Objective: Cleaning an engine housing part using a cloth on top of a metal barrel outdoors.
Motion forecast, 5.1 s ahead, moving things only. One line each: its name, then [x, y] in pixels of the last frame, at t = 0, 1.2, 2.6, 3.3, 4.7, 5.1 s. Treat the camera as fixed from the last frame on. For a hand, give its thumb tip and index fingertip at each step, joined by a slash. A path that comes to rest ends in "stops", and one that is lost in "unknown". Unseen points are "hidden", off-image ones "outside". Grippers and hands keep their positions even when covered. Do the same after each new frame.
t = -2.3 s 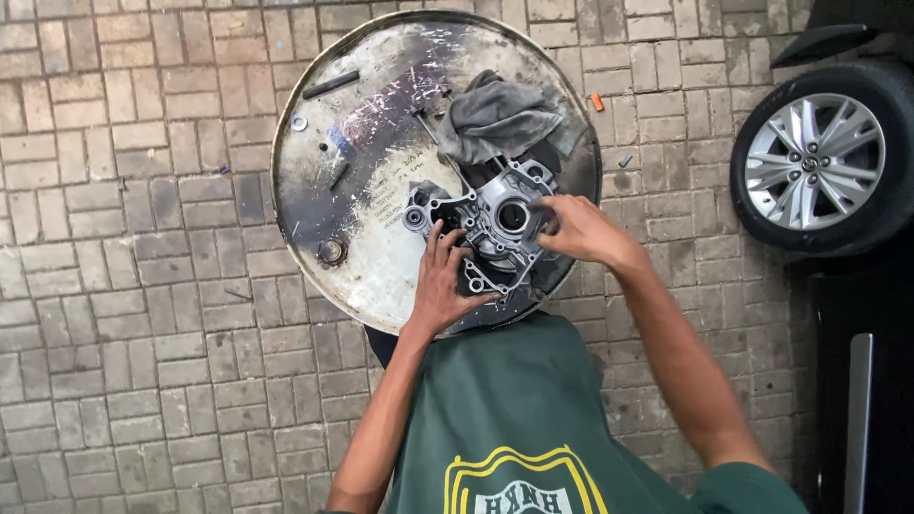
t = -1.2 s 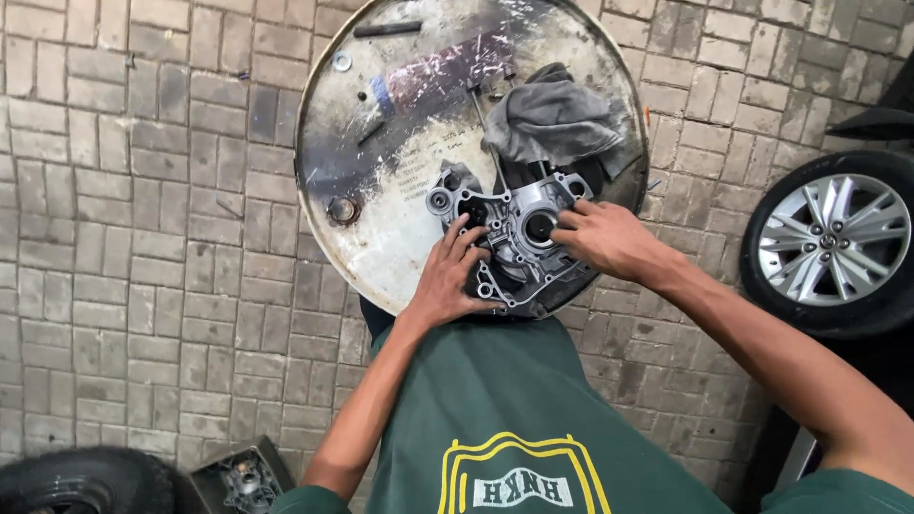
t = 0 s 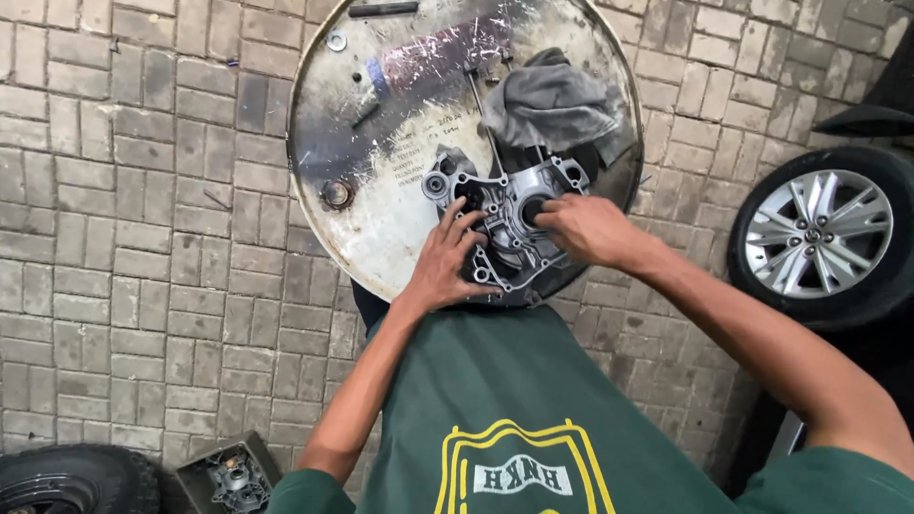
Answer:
small dark gray scrubbing cloth: [537, 213] [550, 208] [537, 211] [562, 213] [554, 214] [545, 212]
right hand: [555, 239]/[551, 235] [550, 222]/[550, 211] [562, 231]/[553, 230] [562, 219]/[556, 217] [569, 222]/[565, 226] [565, 220]/[561, 225]

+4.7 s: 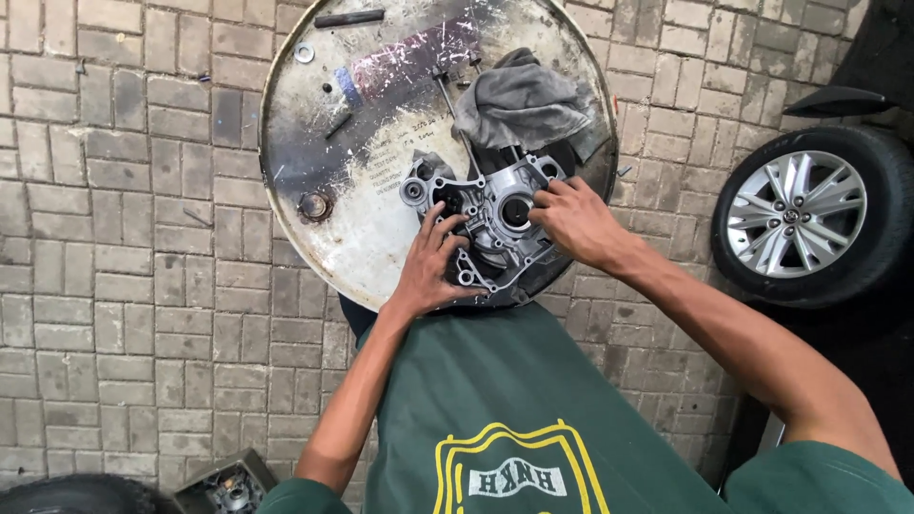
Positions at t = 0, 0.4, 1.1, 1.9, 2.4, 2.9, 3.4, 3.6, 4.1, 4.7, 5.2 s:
small dark gray scrubbing cloth: [531, 213] [523, 211] [556, 192] [528, 206] [516, 203] [509, 191] [512, 196] [514, 186] [516, 196] [523, 200] [521, 186]
right hand: [546, 219]/[543, 223] [542, 217]/[539, 223] [552, 214]/[548, 196] [529, 220]/[532, 210] [502, 226]/[511, 215] [506, 199]/[513, 199] [505, 217]/[507, 211] [514, 203]/[518, 199] [504, 223]/[500, 213] [510, 211]/[519, 194] [501, 199]/[517, 183]

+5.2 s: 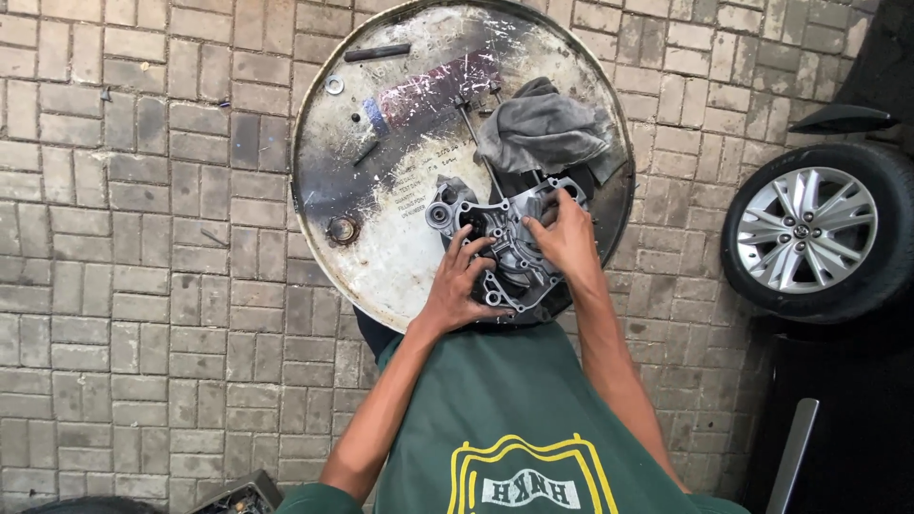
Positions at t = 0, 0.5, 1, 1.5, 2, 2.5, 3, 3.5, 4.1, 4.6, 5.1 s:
small dark gray scrubbing cloth: [546, 210] [543, 214] [535, 225] [543, 228] [539, 244] [577, 218] [541, 227] [541, 214] [539, 214] [543, 211] [540, 219]
right hand: [526, 223]/[541, 207] [528, 237]/[541, 199] [526, 234]/[524, 226] [499, 267]/[529, 227] [515, 269]/[528, 235] [563, 221]/[557, 219] [527, 242]/[532, 228] [521, 224]/[535, 213] [525, 227]/[530, 202] [529, 225]/[533, 203] [532, 236]/[537, 213]

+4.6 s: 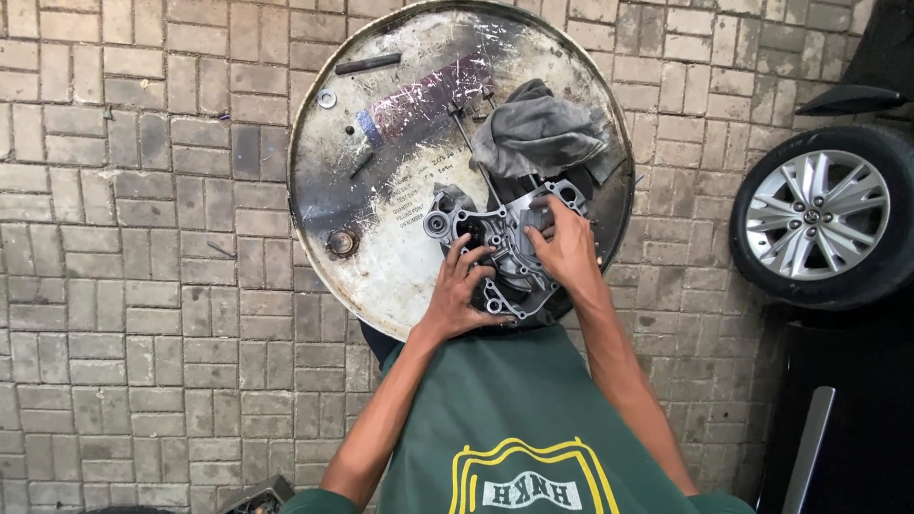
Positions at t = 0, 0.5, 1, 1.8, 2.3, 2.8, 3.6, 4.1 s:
small dark gray scrubbing cloth: [540, 216] [538, 224] [545, 237] [543, 233] [551, 228] [548, 220] [552, 222] [542, 224]
right hand: [526, 231]/[530, 208] [530, 241]/[535, 218] [524, 253]/[523, 241] [519, 262]/[524, 239] [523, 269]/[519, 241] [530, 255]/[525, 221] [534, 261]/[522, 226] [528, 273]/[523, 221]

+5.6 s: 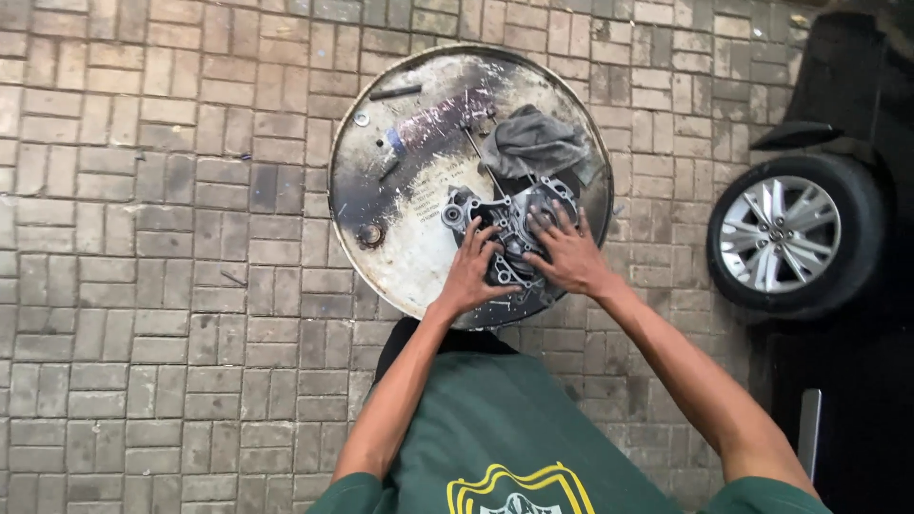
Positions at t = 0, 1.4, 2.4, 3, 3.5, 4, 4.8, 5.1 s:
right hand: [519, 256]/[523, 218] [532, 231]/[527, 229] [534, 231]/[527, 225] [534, 219]/[538, 217] [532, 221]/[534, 220] [529, 228]/[525, 220] [493, 229]/[524, 207] [489, 225]/[529, 209]

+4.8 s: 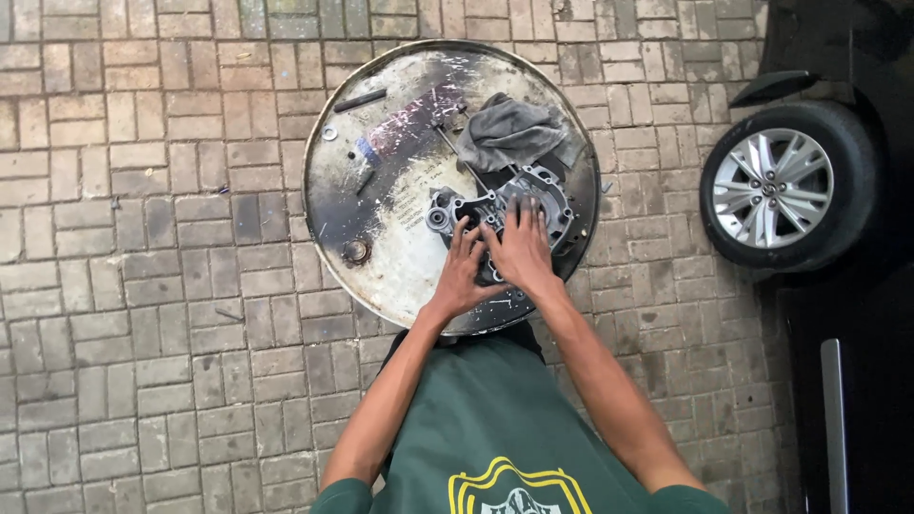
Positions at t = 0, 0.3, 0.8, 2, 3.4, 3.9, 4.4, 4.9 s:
small dark gray scrubbing cloth: [523, 206] [530, 202] [531, 203] [531, 203] [538, 193] stops
left hand: [512, 289]/[493, 249] [515, 288]/[494, 249] [514, 288]/[493, 250] [514, 289]/[495, 251] [525, 279]/[497, 248] [507, 239]/[501, 246] stops
right hand: [482, 225]/[512, 199] [477, 222]/[517, 200] [479, 221]/[520, 200] [500, 218]/[527, 200] [549, 214]/[535, 207] [541, 222]/[534, 207] [533, 229]/[528, 205] [528, 229]/[528, 198]

